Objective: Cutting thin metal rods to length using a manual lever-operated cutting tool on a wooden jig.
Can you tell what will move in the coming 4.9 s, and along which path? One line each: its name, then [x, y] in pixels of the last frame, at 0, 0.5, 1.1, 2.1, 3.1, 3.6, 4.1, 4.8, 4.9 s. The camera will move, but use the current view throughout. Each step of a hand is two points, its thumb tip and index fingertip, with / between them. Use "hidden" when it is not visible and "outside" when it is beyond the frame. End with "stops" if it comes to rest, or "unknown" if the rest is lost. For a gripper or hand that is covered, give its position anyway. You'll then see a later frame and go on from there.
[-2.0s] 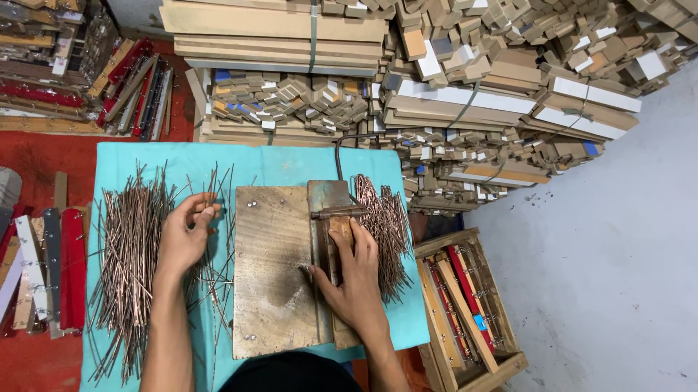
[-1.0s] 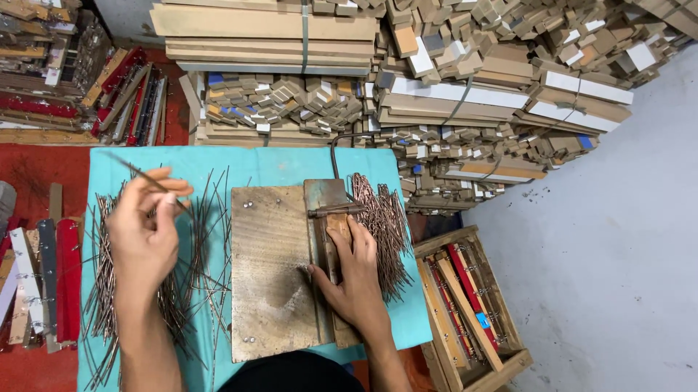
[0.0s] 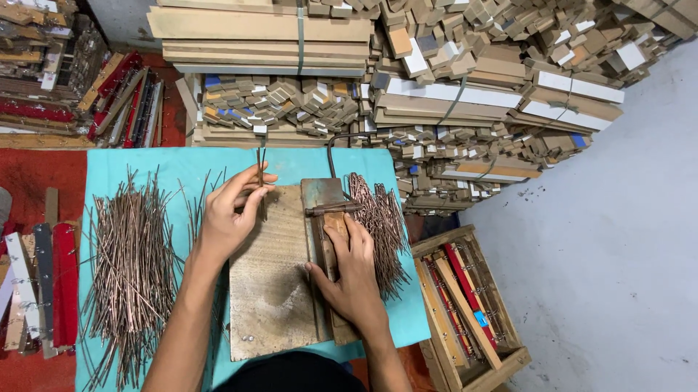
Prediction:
small bunch of thin copper rods: [262, 180] [257, 158] [292, 152] [324, 192] [328, 198] stops
left hand: [263, 191]/[262, 165] [268, 175]/[266, 148] [296, 152]/[280, 121] [330, 194]/[327, 167] [334, 203]/[332, 177] stops
right hand: [308, 264]/[325, 229] [309, 262]/[325, 228] [309, 262]/[325, 230] [341, 247]/[356, 219] [380, 232]/[386, 216] [349, 142]/[345, 129] [328, 137]/[317, 126] [324, 134]/[324, 127] [323, 133]/[323, 128]

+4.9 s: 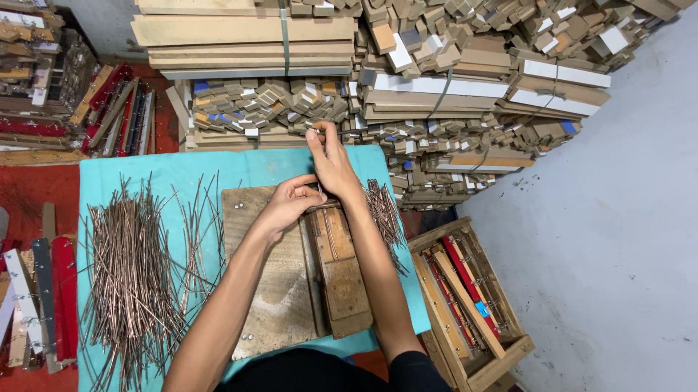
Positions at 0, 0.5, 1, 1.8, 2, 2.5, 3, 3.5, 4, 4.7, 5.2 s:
small bunch of thin copper rods: [322, 196] [319, 194] [322, 194] [313, 200] [311, 197] [308, 194] [320, 241] stops
bent metal lever handle: hidden hidden hidden [319, 145] [320, 143] [322, 118] [323, 115] [331, 94] [383, 152] [398, 296] [356, 134]
left hand: [324, 202]/[321, 177] [323, 203]/[321, 177] [323, 202]/[321, 177] [325, 202]/[323, 177] [326, 202]/[324, 177] [326, 202]/[324, 174] [311, 158]/[285, 128] [301, 163]/[289, 135] [300, 163]/[295, 140] [299, 165]/[299, 147] [297, 165]/[304, 150]
right hand: [310, 131]/[311, 127] [302, 119]/[311, 135] [306, 120]/[307, 120] [314, 168]/[338, 177] [314, 166]/[340, 177] [313, 167]/[331, 180] [316, 168]/[331, 178] [323, 155]/[327, 157] [342, 156]/[358, 160] [362, 240]/[373, 242] [357, 155]/[335, 151]

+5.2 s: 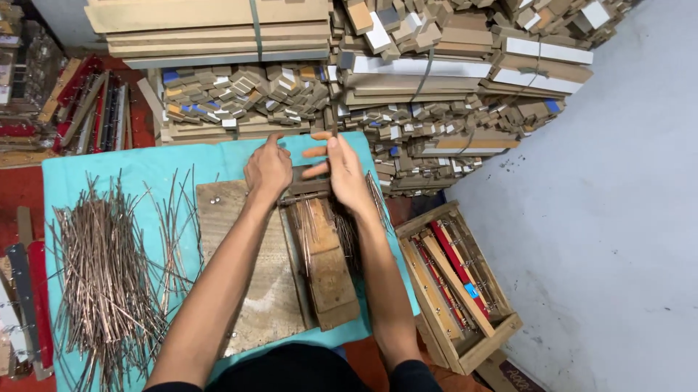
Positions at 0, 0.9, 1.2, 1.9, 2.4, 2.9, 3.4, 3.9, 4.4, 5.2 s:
small bunch of thin copper rods: [305, 233] [305, 233] [305, 233] [305, 233] [267, 228] [275, 224] [299, 160] [399, 181] [370, 206] hidden
bent metal lever handle: [334, 118] [299, 93] [298, 121] [298, 136] stops
left hand: [277, 153]/[283, 138] [278, 149]/[288, 138] [279, 148]/[289, 139] [281, 147]/[290, 141] [282, 146]/[287, 140] [285, 147]/[289, 140] [289, 149]/[293, 144] [290, 149]/[293, 143] [291, 149]/[289, 142] [234, 169]/[234, 151]
right hand: [336, 140]/[314, 137] [318, 151]/[315, 169] [318, 165]/[322, 171] [310, 153]/[316, 160] [305, 189]/[299, 174] [299, 196]/[300, 178] [335, 138]/[345, 130] [415, 158]/[429, 148] [365, 182]/[372, 171] [296, 238]/[303, 203]

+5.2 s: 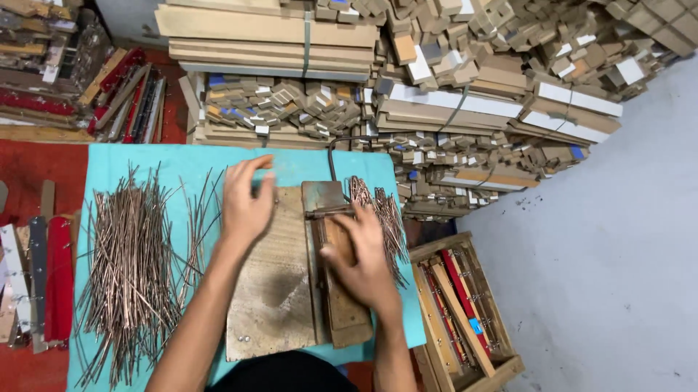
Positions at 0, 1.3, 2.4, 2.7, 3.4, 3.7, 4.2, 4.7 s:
small bunch of thin copper rods: hidden hidden [198, 208] [198, 204] [164, 183] [233, 172] [246, 167] [248, 166]
left hand: [269, 176]/[273, 159] [200, 235]/[191, 206] [200, 209]/[199, 194] [197, 203]/[200, 191] [187, 178]/[183, 169] [244, 182]/[244, 166] [251, 179]/[250, 149] [251, 179]/[253, 156]
right hand: [322, 251]/[333, 218] [309, 259]/[318, 224] stops

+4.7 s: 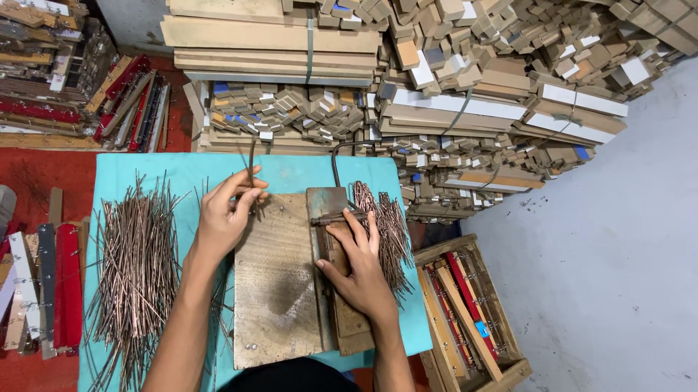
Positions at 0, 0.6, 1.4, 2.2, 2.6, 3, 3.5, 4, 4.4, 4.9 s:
small bunch of thin copper rods: [252, 176] [260, 179] [280, 151] [325, 160] [339, 168] [339, 178] [345, 194] [350, 211] [350, 223] [347, 225]
left hand: [255, 189]/[257, 167] [260, 192]/[261, 167] [288, 174]/[267, 132] [331, 187]/[321, 152] [335, 191]/[327, 156] [339, 196]/[333, 162] [341, 193]/[335, 175] [346, 210]/[345, 196] [343, 217]/[346, 189] [345, 210]/[346, 195]
right hand: [316, 266]/[325, 232] [317, 266]/[324, 232] [319, 262]/[333, 222] [321, 259]/[352, 212] [323, 260]/[352, 212] [322, 260]/[352, 212] [322, 259]/[351, 212] [329, 254]/[360, 211] [363, 250]/[368, 209] [367, 251]/[368, 209]

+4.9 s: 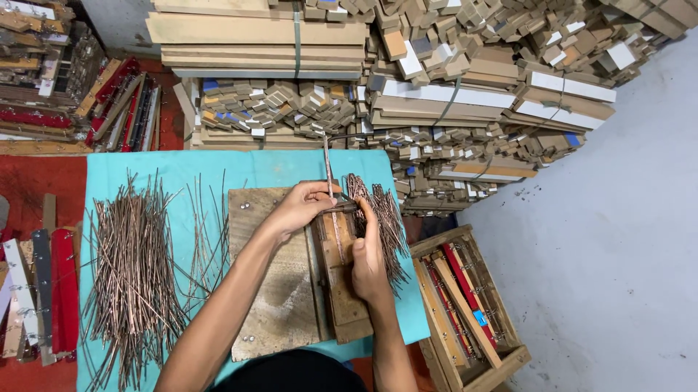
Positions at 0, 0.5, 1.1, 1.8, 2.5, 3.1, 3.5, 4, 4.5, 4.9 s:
bent metal lever handle: [326, 151] [326, 151] [326, 151] [331, 125] [332, 117] [346, 88] [392, 154] [398, 308] [411, 302] [415, 204]
left hand: [338, 202]/[339, 187] [334, 203]/[332, 178] [334, 205]/[332, 179] [334, 207]/[331, 178] [314, 175]/[310, 146] [318, 169]/[318, 164] [316, 173]/[325, 166] stops
right hand: [360, 239]/[361, 199] [362, 210]/[365, 195] [338, 161]/[343, 174] [315, 162]/[336, 174] [327, 162]/[333, 173] [322, 142]/[336, 139] [366, 170]/[376, 153] [381, 293]/[389, 270] [387, 241]/[391, 246] [390, 188]/[357, 175]

